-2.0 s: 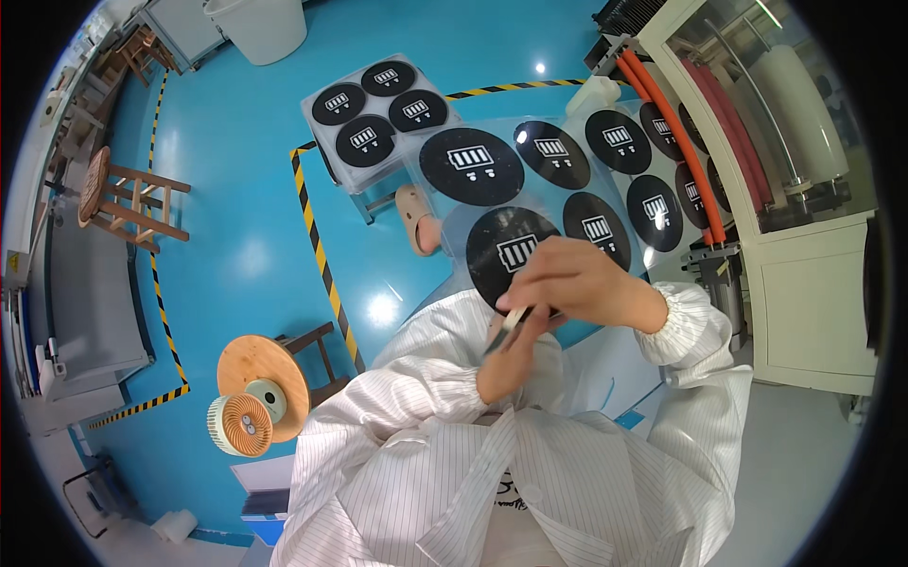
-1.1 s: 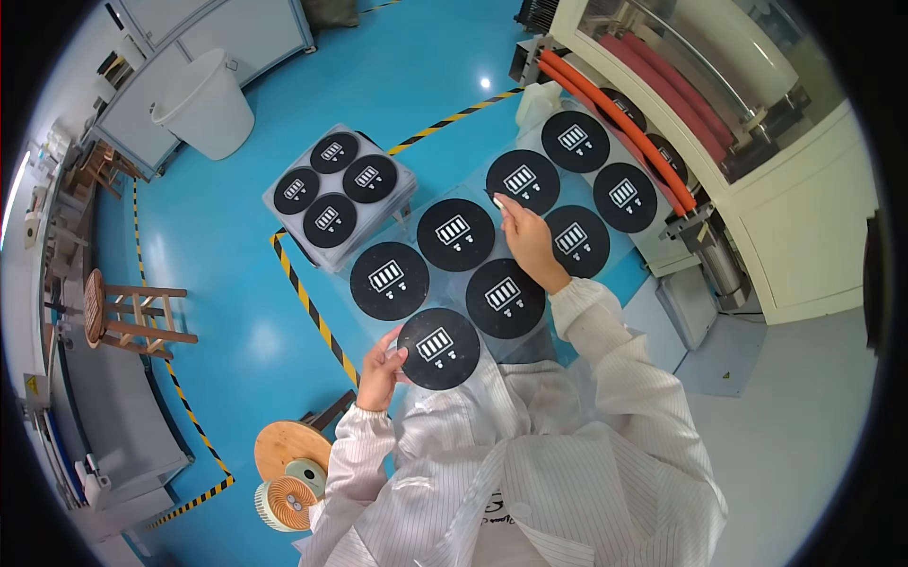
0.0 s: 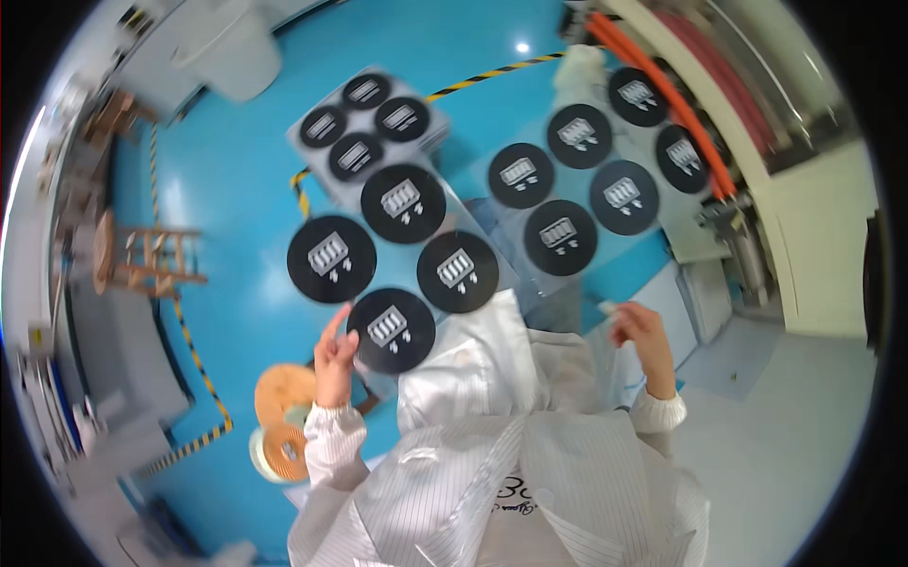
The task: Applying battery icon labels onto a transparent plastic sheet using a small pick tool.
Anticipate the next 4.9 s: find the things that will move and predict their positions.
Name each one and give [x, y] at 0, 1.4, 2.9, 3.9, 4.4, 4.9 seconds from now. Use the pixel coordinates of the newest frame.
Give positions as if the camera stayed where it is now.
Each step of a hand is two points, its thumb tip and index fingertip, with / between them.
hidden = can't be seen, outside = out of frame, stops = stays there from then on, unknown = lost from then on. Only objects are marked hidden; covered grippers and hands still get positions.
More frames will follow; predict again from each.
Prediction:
small white-handled knife: [607, 308] [629, 223] [631, 124] [717, 192] [692, 75] [667, 60]
clear sheet with four black battery labels: [394, 265] [407, 107] stops
bunch of clear sheets with black battery labels: [570, 187] [621, 103] [579, 158] [713, 119] [701, 100] [698, 96]
clear film strip with black battery labels: hidden [679, 110] [679, 110] [686, 121] [729, 89] [729, 89]
left hand: [358, 334]/[348, 309] [413, 339]/[386, 347] [505, 197]/[502, 197] [635, 125]/[640, 134] [633, 147]/[629, 143] [637, 141]/[624, 131]
right hand: [620, 314]/[610, 309] [639, 228]/[625, 230] [641, 129]/[633, 134] [731, 195]/[719, 200] [700, 85]/[694, 74] [674, 66]/[667, 58]

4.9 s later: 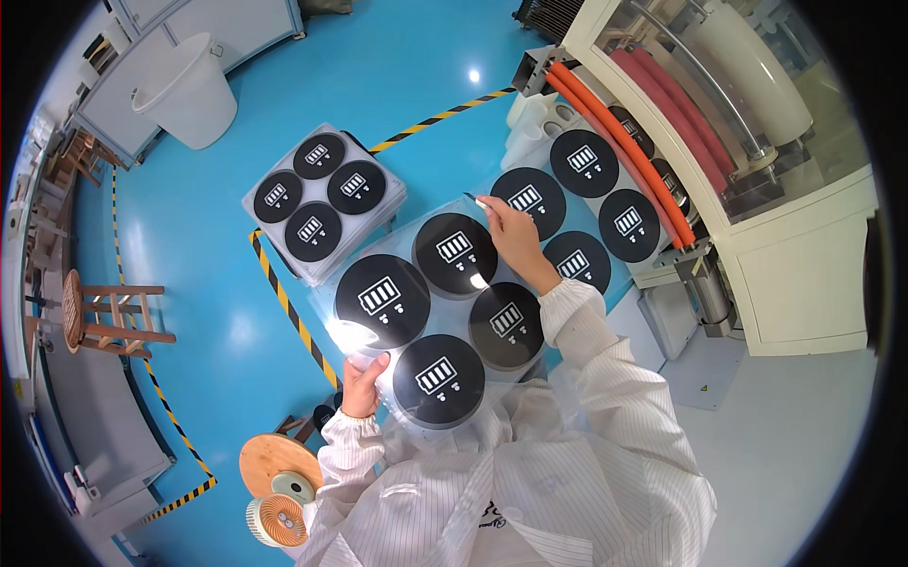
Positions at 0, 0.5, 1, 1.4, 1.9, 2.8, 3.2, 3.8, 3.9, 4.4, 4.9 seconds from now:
small white-handled knife: [480, 203] [487, 219] [600, 309] [613, 318] [618, 269] [569, 149] [633, 227] [712, 256] [722, 264] [700, 168] [639, 114]
bunch of clear sheets with black battery labels: [445, 312] [443, 316] [415, 326] [484, 296] [554, 249] [550, 252] [541, 259] [548, 251] [590, 233] [641, 196] [630, 199]
clear film strip with black battery labels: [577, 213] [577, 213] [577, 213] [587, 234] [660, 166] [660, 166] [660, 166] [734, 168] [759, 169] [767, 110] [767, 110]
left hand: [384, 356]/[382, 336] [379, 363]/[377, 344] [356, 372]/[353, 358] [408, 337]/[416, 322] [500, 296]/[495, 273] [498, 301]/[485, 277] [487, 311]/[473, 282] [498, 293]/[496, 273] [535, 264]/[534, 250] [605, 237]/[583, 211] [596, 239]/[582, 216]
right hand: [488, 210]/[482, 198] [498, 222]/[490, 216] [615, 314]/[608, 315] [630, 321]/[615, 323] [628, 281]/[620, 276] [577, 157]/[568, 148] [644, 232]/[634, 227] [720, 259]/[709, 260] [734, 264]/[723, 266] [705, 180]/[700, 170] [648, 123]/[642, 116]

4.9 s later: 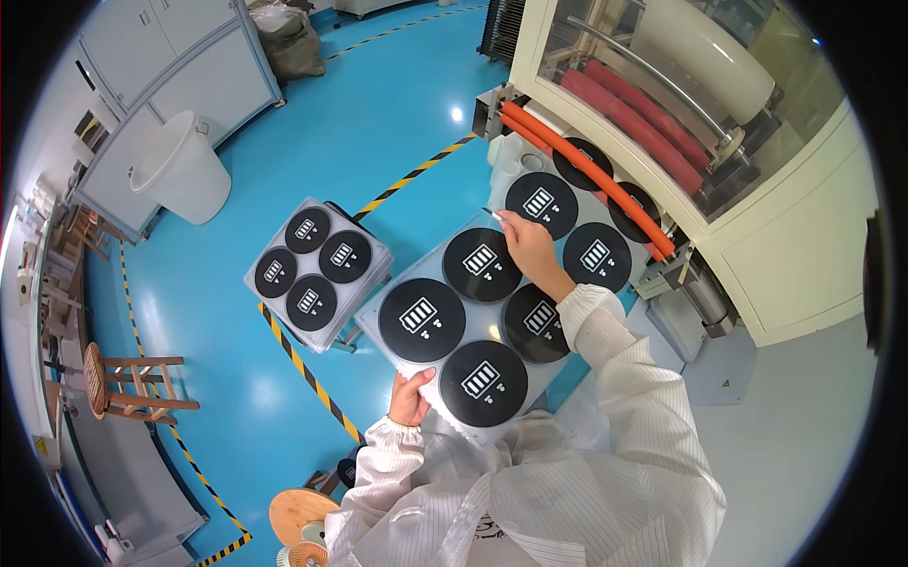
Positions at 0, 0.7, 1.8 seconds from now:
small white-handled knife: [495, 215] [600, 322] [595, 292]
bunch of clear sheets with black battery labels: [481, 319] [476, 327] [534, 266]
left hand: [431, 373]/[426, 347] [421, 382]/[417, 356] [480, 324]/[484, 304]
right hand: [505, 224]/[500, 214] [608, 321]/[602, 319] [608, 302]/[602, 296]

